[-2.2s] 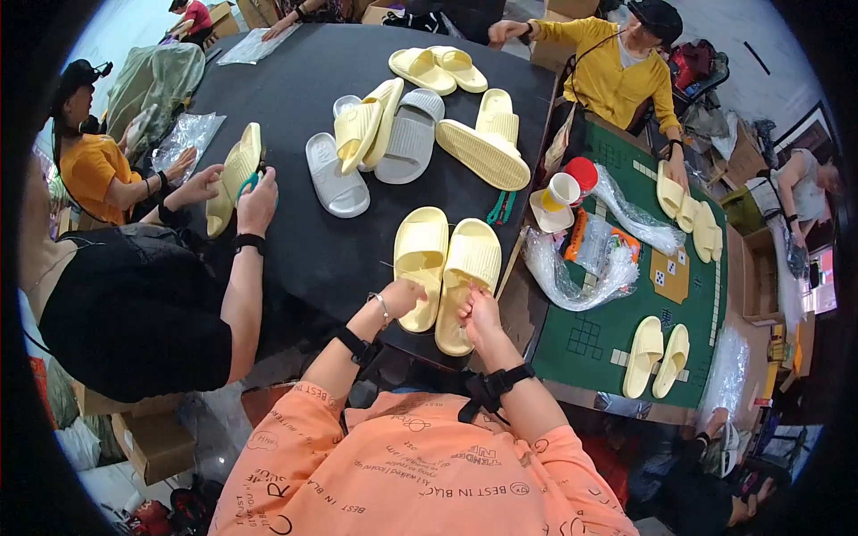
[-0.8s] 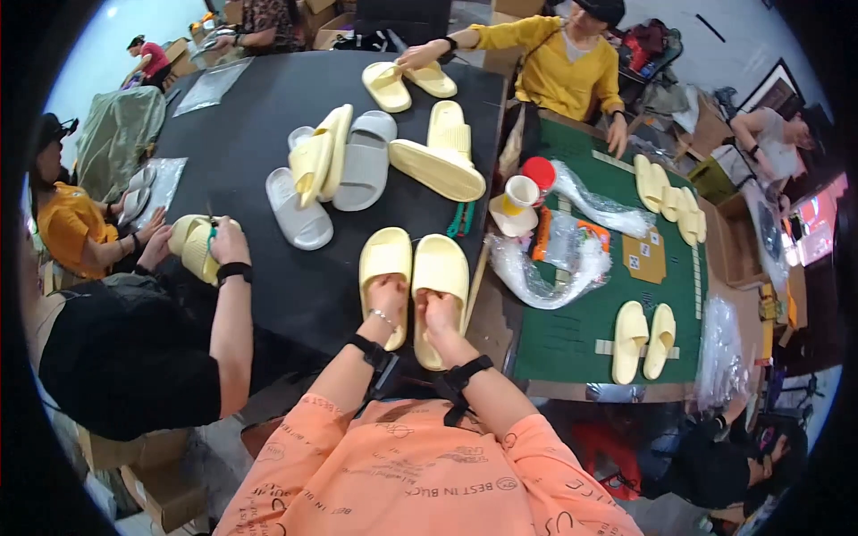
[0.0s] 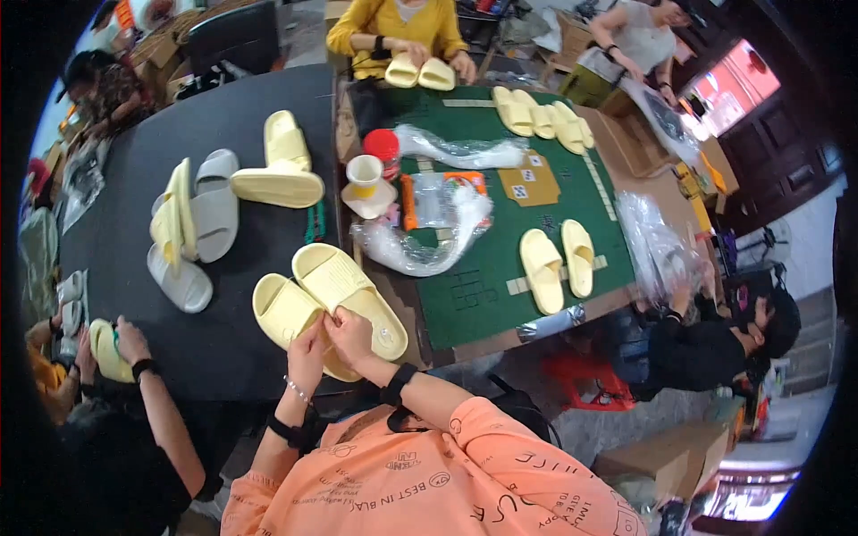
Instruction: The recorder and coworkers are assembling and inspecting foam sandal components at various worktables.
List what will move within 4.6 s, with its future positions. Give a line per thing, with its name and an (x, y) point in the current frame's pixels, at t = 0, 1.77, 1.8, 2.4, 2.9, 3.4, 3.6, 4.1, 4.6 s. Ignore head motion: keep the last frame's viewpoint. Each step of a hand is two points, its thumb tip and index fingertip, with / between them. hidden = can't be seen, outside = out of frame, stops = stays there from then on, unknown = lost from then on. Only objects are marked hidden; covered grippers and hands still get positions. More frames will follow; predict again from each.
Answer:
pale yellow foam sandal: (298, 323) (530, 274) stops
pale yellow foam sandal: (350, 299) (559, 273) stops
pale yellow foam sandal: (166, 222) (166, 222) (166, 222) (195, 209) (248, 225) (336, 318) (311, 327) (303, 345) (306, 348)
pale yellow foam sandal: (185, 209) (185, 209) (185, 209) (211, 187) (252, 174) (382, 267) (387, 261) (350, 329) (348, 318)
thin clear plastic fastener: hidden (457, 282) (452, 282) (418, 290) (416, 265) hidden hidden hidden (338, 250)
left hand: (320, 336)/(324, 316) (459, 300)/(456, 301) (454, 299)/(451, 300) (194, 243)/(215, 231) (269, 270)/(265, 256) (313, 360)/(318, 342) (280, 355)/(281, 335) (266, 296)/(267, 297) (273, 298)/(267, 283)
right hand: (326, 314)/(336, 322) (457, 287)/(452, 287) (451, 286)/(445, 287) (415, 293)/(414, 310) (416, 266)/(414, 280) (423, 246)/(418, 261) (434, 235)/(429, 246) (345, 275)/(358, 286) (337, 261)/(344, 263)

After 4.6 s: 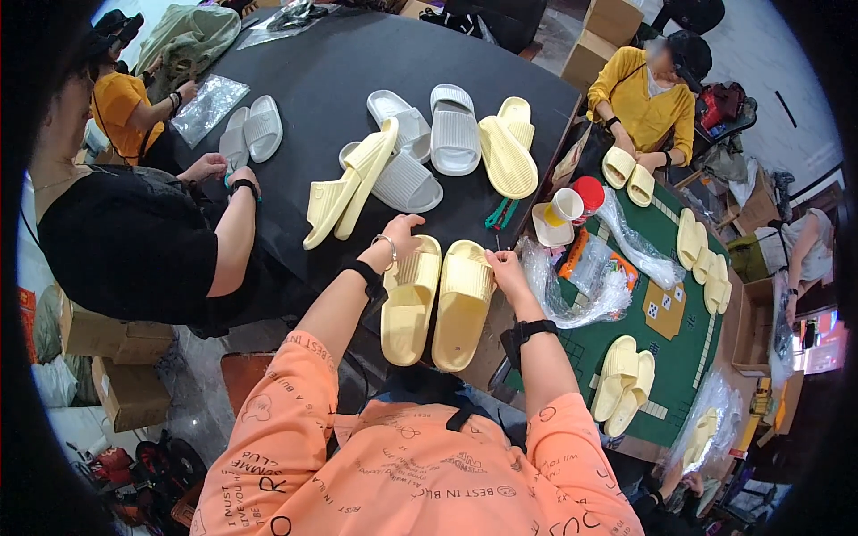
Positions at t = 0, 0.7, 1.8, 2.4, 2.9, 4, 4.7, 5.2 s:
thin clear plastic fastener: (496, 245) (425, 317) hidden hidden hidden hidden (453, 240) (451, 237)
left hand: (417, 239)/(421, 224) (416, 306)/(418, 312) (419, 253)/(409, 251) (449, 229)/(446, 237) (468, 253)/(464, 250) (469, 259)/(460, 265) (450, 238)/(449, 237) (434, 215)/(432, 213)
right hand: (490, 253)/(492, 258) (427, 333)/(425, 339) (414, 288)/(406, 294) (455, 303)/(447, 309) (446, 300)/(450, 304) (456, 291)/(455, 287) (454, 247)/(452, 243) (443, 231)/(434, 242)

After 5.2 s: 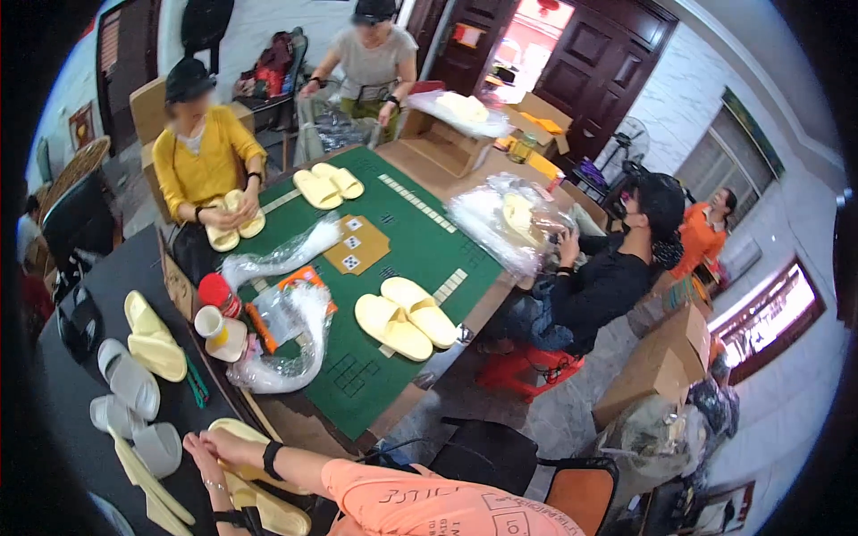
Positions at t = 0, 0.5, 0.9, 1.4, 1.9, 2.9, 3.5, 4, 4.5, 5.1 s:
left hand: (189, 434)/(190, 431) (198, 426)/(197, 421) (201, 443)/(203, 441) stops
right hand: (200, 438)/(207, 450) (215, 445)/(211, 443) (206, 431)/(199, 424) (205, 426)/(202, 427) (208, 433)/(208, 439) (208, 435)/(210, 439) (209, 437)/(210, 439) (208, 434)/(210, 436) (210, 438)/(212, 440) (213, 441)/(215, 443)

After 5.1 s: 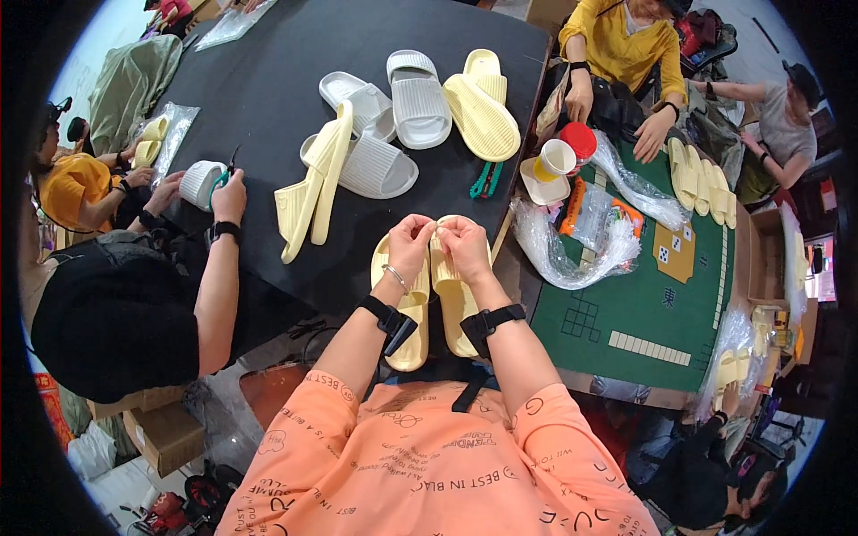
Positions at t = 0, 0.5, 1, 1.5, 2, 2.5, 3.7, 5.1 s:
pale yellow foam sandal: (406, 301) (406, 301) (410, 305) (620, 330) (646, 356) (656, 353) hidden hidden
pale yellow foam sandal: (456, 293) (456, 293) (464, 279) (653, 334) (673, 355) (677, 357) (682, 344) hidden
pale yellow foam sandal: (296, 209) (296, 209) (296, 209) (296, 209) (296, 209) (303, 205) (437, 325) (444, 326)
pale yellow foam sandal: (331, 169) (331, 169) (331, 169) (331, 169) (331, 169) (331, 157) (432, 247) (445, 244)
left hand: (434, 224)/(434, 226) (428, 218)/(428, 220) (396, 264)/(398, 251) (491, 272)/(497, 269) (409, 219)/(403, 210) (327, 195)/(307, 171) (402, 306)/(419, 303) (430, 352)/(442, 304)
right hand: (438, 228)/(437, 231) (439, 222)/(438, 223) (420, 296)/(434, 284) (642, 334)/(640, 333) (664, 340)/(665, 339) (665, 344)/(677, 342) (652, 248)/(646, 252) (458, 284)/(470, 221)

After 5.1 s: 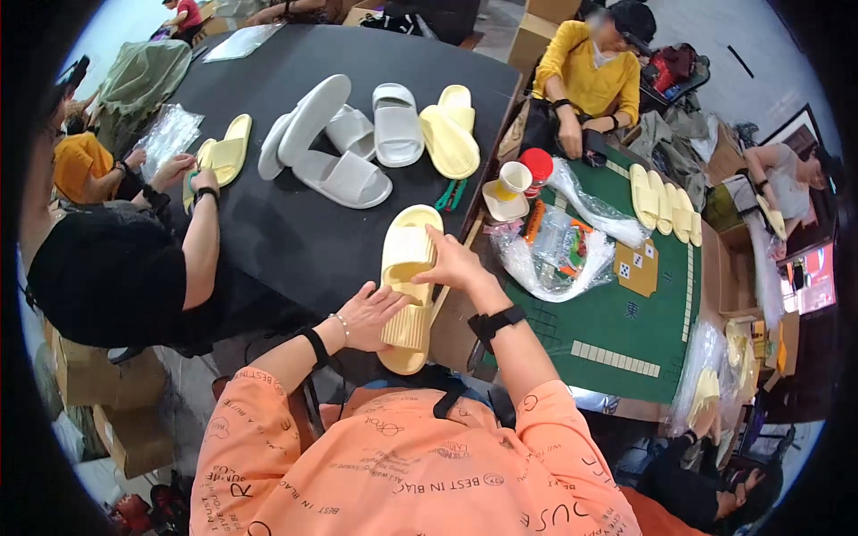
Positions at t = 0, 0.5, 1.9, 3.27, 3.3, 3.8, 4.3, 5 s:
pale yellow foam sandal: (406, 318) (397, 294) (377, 271) (383, 274) (382, 274) (378, 282) stops
pale yellow foam sandal: (412, 249) (486, 203) (427, 263) stops
left hand: (393, 345)/(405, 300) (378, 333)/(401, 294) (410, 265)/(395, 276) (376, 236)/(375, 238) (380, 233)/(380, 238) (373, 211)/(380, 217) (382, 210)/(387, 217) (386, 213)/(392, 221)
right hand: (420, 281)/(433, 227) (512, 218)/(546, 201) (462, 254)/(463, 248) (375, 267)/(372, 259) (377, 268)/(373, 260) (463, 296)/(455, 285) (458, 266)/(468, 253) (440, 285)/(457, 269)

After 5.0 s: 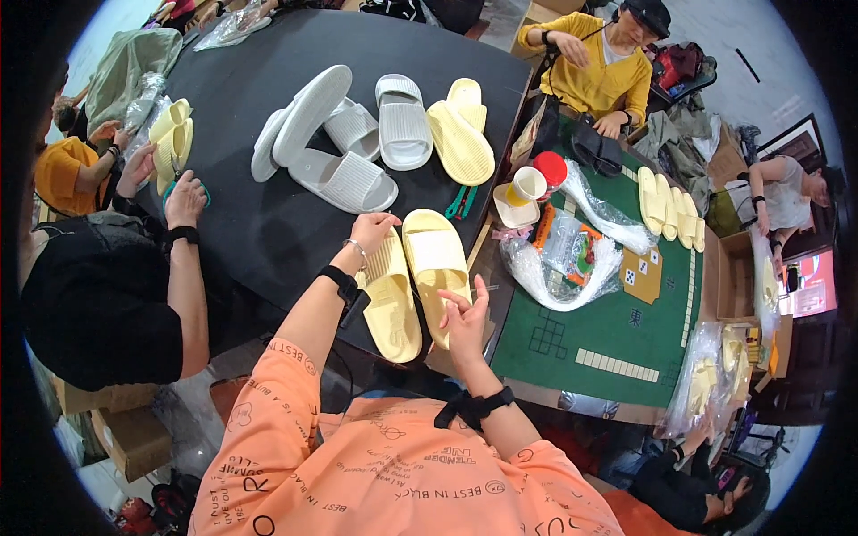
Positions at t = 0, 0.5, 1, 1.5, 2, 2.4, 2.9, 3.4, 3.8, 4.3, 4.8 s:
pale yellow foam sandal: (438, 275) (437, 274) (438, 273) (442, 277) (439, 273) (439, 275) (441, 274) (437, 271) (435, 304) stops
thin clear plastic fastener: hidden hidden hidden hidden (427, 262) (426, 271) (420, 235) (408, 219) (416, 228) stops
left hand: (393, 218)/(398, 226) (393, 220)/(398, 228) (388, 217)/(391, 224) (407, 231)/(408, 234) (409, 230)/(407, 233) (412, 231)/(409, 234) (414, 231)/(411, 235) (409, 226)/(408, 233) (411, 225)/(414, 230) (389, 217)/(394, 216) (393, 216)/(395, 219)
right hand: (452, 300)/(470, 283) (439, 305)/(467, 282) (446, 300)/(444, 293) (440, 271)/(438, 270) (442, 308)/(437, 314) (441, 313)/(444, 324) (438, 280)/(438, 283) (426, 279)/(428, 282) (413, 237)/(413, 232) (420, 241)/(417, 239) (420, 240)/(420, 242)

